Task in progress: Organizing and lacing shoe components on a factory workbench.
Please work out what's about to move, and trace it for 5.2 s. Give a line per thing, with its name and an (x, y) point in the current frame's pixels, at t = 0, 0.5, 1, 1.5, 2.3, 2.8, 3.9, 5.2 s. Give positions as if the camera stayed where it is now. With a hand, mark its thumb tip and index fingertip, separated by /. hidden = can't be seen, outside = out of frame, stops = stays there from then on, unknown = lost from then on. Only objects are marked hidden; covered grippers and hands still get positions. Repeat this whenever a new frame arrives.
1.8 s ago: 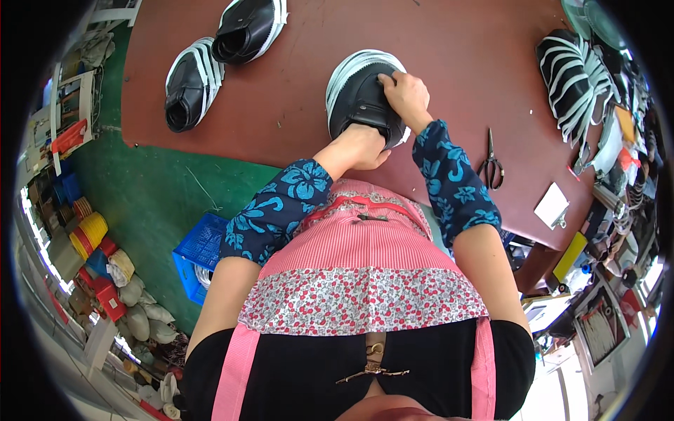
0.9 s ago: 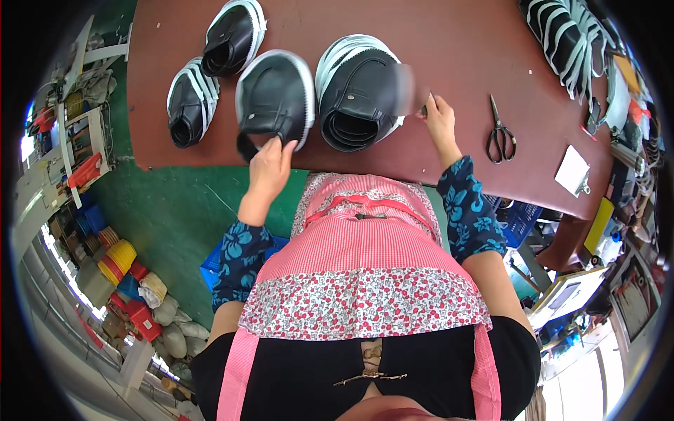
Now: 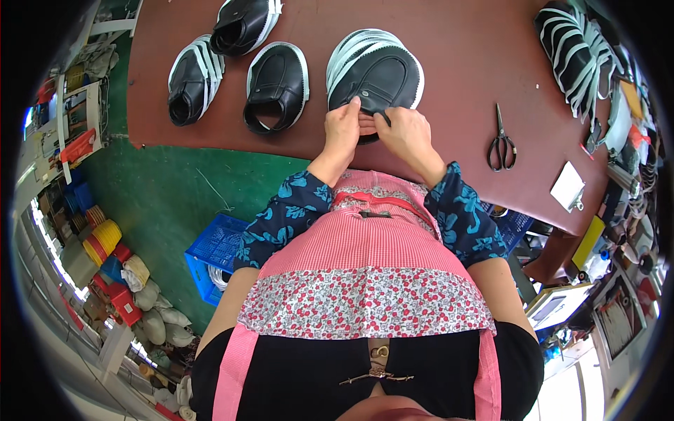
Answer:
small dark rubbing block: (427, 108) (421, 117) (418, 115) (388, 134) (388, 116) (388, 104) (429, 123) hidden
black shoe upper with white edge: (377, 86) (347, 85) (268, 90) stops
black shoe upper with white edge: hidden (391, 69) (391, 69) (381, 70) (362, 66) (360, 69) (222, 35) (243, 24)
left hand: (359, 97)/(371, 109) (349, 107)/(340, 104) (268, 117)/(256, 115) (377, 92)/(383, 109) (389, 119)/(390, 108) (395, 121)/(381, 123) (238, 73)/(236, 64) (372, 92)/(380, 91)
right hand: (377, 112)/(388, 122) (414, 107)/(418, 124) (420, 107)/(415, 121) (388, 120)/(391, 136) (346, 88)/(361, 92) (372, 92)/(386, 95) (428, 113)/(425, 126) (347, 79)/(363, 82)

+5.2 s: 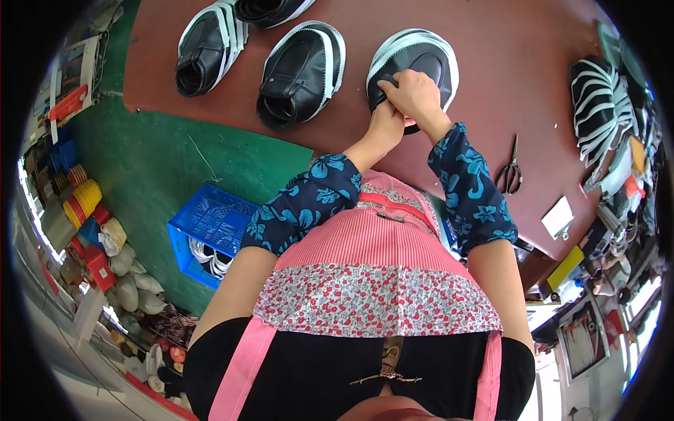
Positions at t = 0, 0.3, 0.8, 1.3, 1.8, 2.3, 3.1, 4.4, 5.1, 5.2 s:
small dark rubbing block: hidden hidden hidden hidden hidden (467, 134) (456, 124) hidden (438, 150) (453, 152)
black shoe upper with white edge: (413, 76) (417, 79) (421, 80) (413, 73) (410, 72) (292, 83) (294, 67) stops
black shoe upper with white edge: hidden hidden hidden hidden hidden (415, 81) (404, 92) (414, 111) (411, 105) (410, 106)
left hand: (407, 102)/(413, 101) (411, 100)/(415, 103) (416, 79)/(416, 111) (417, 75)/(414, 93) (416, 81)/(409, 95) (304, 144)/(302, 138) (413, 155)/(404, 138) (414, 164)/(414, 149) (405, 161)/(407, 150) (405, 161)/(407, 155)
right hand: (384, 83)/(398, 89) (392, 80)/(405, 85) (419, 103)/(427, 116) (442, 99)/(433, 113) (439, 113)/(429, 123) (474, 125)/(463, 137) (459, 117)/(448, 123) (436, 127)/(436, 136) (439, 140)/(434, 151) (455, 143)/(447, 154)

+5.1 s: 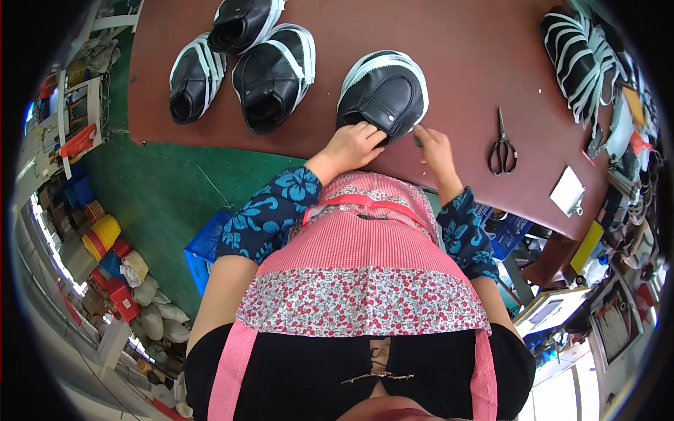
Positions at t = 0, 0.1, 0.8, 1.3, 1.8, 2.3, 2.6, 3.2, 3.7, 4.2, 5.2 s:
small dark rubbing block: (417, 137) (435, 137) (433, 129) (430, 117) (433, 91) (436, 68) (440, 69) hidden hidden hidden hidden
black shoe upper with white edge: (382, 98) (381, 98) (228, 32) (244, 14) stops
black shoe upper with white edge: hidden hidden (374, 95) (383, 94) (385, 99) (386, 99) (386, 97) (388, 93) (381, 95) (388, 98) (389, 81)
left hand: (382, 150)/(381, 140) (380, 150)/(381, 143) (230, 38)/(224, 33) (379, 124)/(376, 115) (379, 125)/(383, 99) (380, 123)/(385, 98) (378, 122)/(381, 94) (374, 110)/(371, 86) (375, 123)/(371, 122) (364, 101)/(373, 109) (411, 126)/(414, 114)
right hand: (415, 126)/(414, 139) (434, 127)/(430, 141) (434, 116)/(432, 135) (427, 110)/(427, 118) (401, 63)/(410, 66) (425, 64)/(433, 69) (434, 66)/(443, 75) (381, 106)/(392, 114) (404, 113)/(407, 126) (404, 125)/(407, 132) (447, 95)/(440, 110)

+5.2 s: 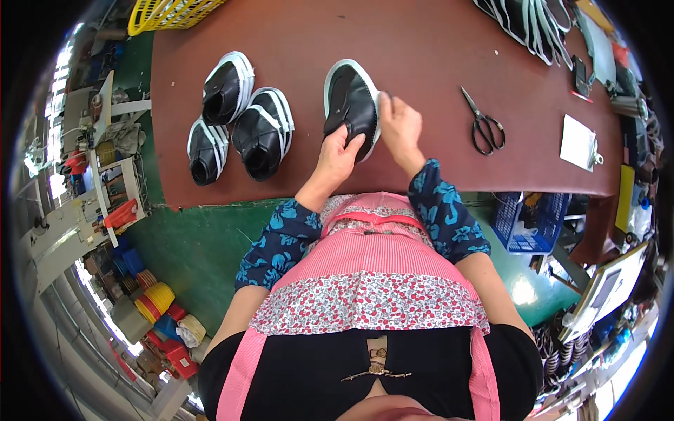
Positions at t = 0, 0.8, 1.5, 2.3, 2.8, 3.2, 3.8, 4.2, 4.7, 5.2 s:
small dark rubbing block: hidden (401, 131) (403, 120) (409, 123) (413, 124) (418, 122) (408, 121) (255, 86) (294, 120) (329, 154)
black shoe upper with white edge: (260, 137) (260, 137) (260, 137) (260, 137) (260, 137) (260, 137) (260, 137) (260, 137) (261, 134) (243, 145)
black shoe upper with white edge: (351, 107) (347, 127) (316, 149) (320, 124) (346, 133) (307, 105) (218, 87) hidden hidden hidden
black shoe upper with white edge: hidden hidden (344, 119) (351, 114) (357, 102) hidden hidden hidden hidden hidden
stack of black shoe uppers: hidden hidden hidden hidden hidden hidden hidden (284, 49) (321, 68) (324, 64)
left hand: (364, 136)/(365, 125) (361, 162)/(356, 159) (331, 169)/(325, 153) (347, 141)/(348, 130) (365, 174)/(357, 162) (309, 150)/(301, 144) (237, 122)/(229, 116) (204, 61)/(227, 50) (258, 169)/(248, 169) (233, 172)/(226, 171)
right hand: (382, 96)/(387, 113) (400, 119)/(390, 128) (393, 112)/(396, 120) (360, 91)/(372, 92) (406, 116)/(411, 131) (406, 116)/(413, 130) (394, 111)/(401, 121) (239, 79)/(247, 82) (280, 76)/(290, 71) (318, 151)/(325, 146)

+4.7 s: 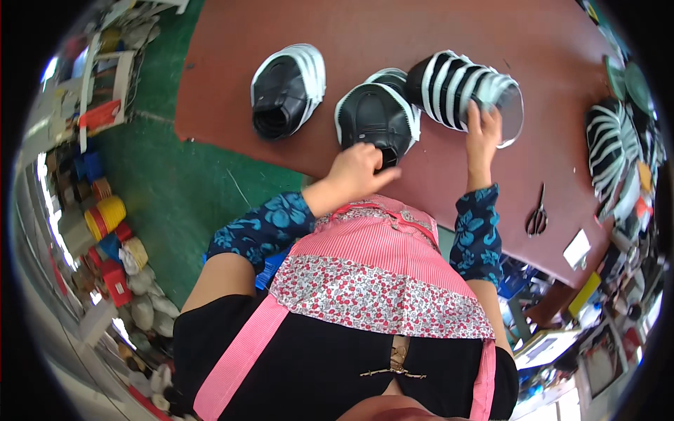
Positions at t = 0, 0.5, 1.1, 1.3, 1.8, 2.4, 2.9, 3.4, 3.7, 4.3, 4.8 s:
small dark rubbing block: (459, 156) (454, 193) (417, 173) (423, 186) (495, 195) (534, 243) (534, 243) hidden hidden hidden hidden
white fabric strip: hidden hidden hidden hidden hidden hidden hidden (529, 262) (546, 274) (515, 243) (385, 132)
black shoe upper with white edge: (376, 121) (360, 125) (268, 84) hidden hidden hidden hidden hidden hidden hidden hidden
stack of black shoe uppers: (288, 91) (288, 91) (288, 91) (342, 133) (454, 192) (473, 209) (485, 212) (462, 177) (473, 185) (462, 180) (440, 168)
left hand: (391, 177)/(376, 168) (373, 171)/(361, 164) (283, 139)/(274, 131) (329, 195)/(329, 166) (460, 222)/(463, 199) (480, 232)/(477, 209) (477, 237)/(478, 222) (437, 163)/(452, 178) (453, 191)/(453, 177) (436, 162)/(450, 171) (378, 108)/(384, 109)
right hand: (472, 105)/(476, 104) (455, 191)/(457, 186) (413, 170)/(415, 173) (425, 186)/(426, 190) (495, 196)/(494, 200) (509, 239)/(506, 221) (521, 233)/(512, 222) (510, 262)/(509, 257) (534, 266)/(531, 263) (463, 201)/(454, 193) (513, 144)/(506, 140)

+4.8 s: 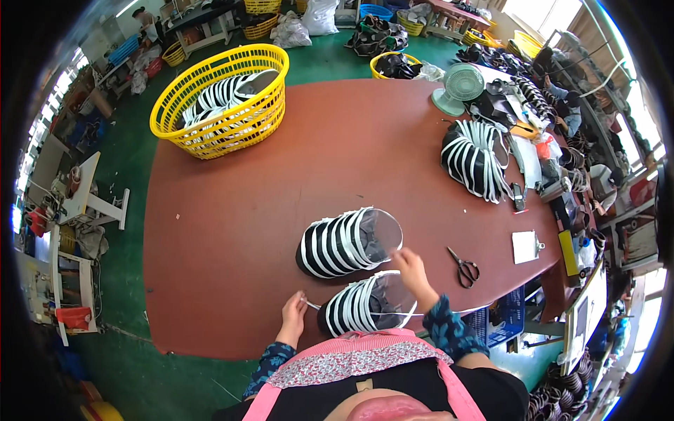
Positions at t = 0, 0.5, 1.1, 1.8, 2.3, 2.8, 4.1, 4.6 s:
white fabric strip: (313, 305) (365, 314) (442, 320) (448, 323) (464, 296) (428, 282) (439, 298) (429, 298)
stack of black shoe uppers: (349, 242) (337, 262) (341, 260) stops
left hand: (299, 292)/(304, 290) (291, 267)/(312, 266) (325, 272)/(319, 257) (374, 305)/(376, 302) (376, 299)/(375, 295) (369, 288)/(365, 284) (366, 283)/(354, 284) (361, 271)/(356, 280)
right hand: (392, 257)/(387, 258) (320, 267)/(317, 262) (344, 268)/(341, 263) (389, 325)/(399, 313) (419, 289)/(418, 291) (376, 288)/(378, 286) (391, 309)/(387, 314) (395, 289)/(401, 311)

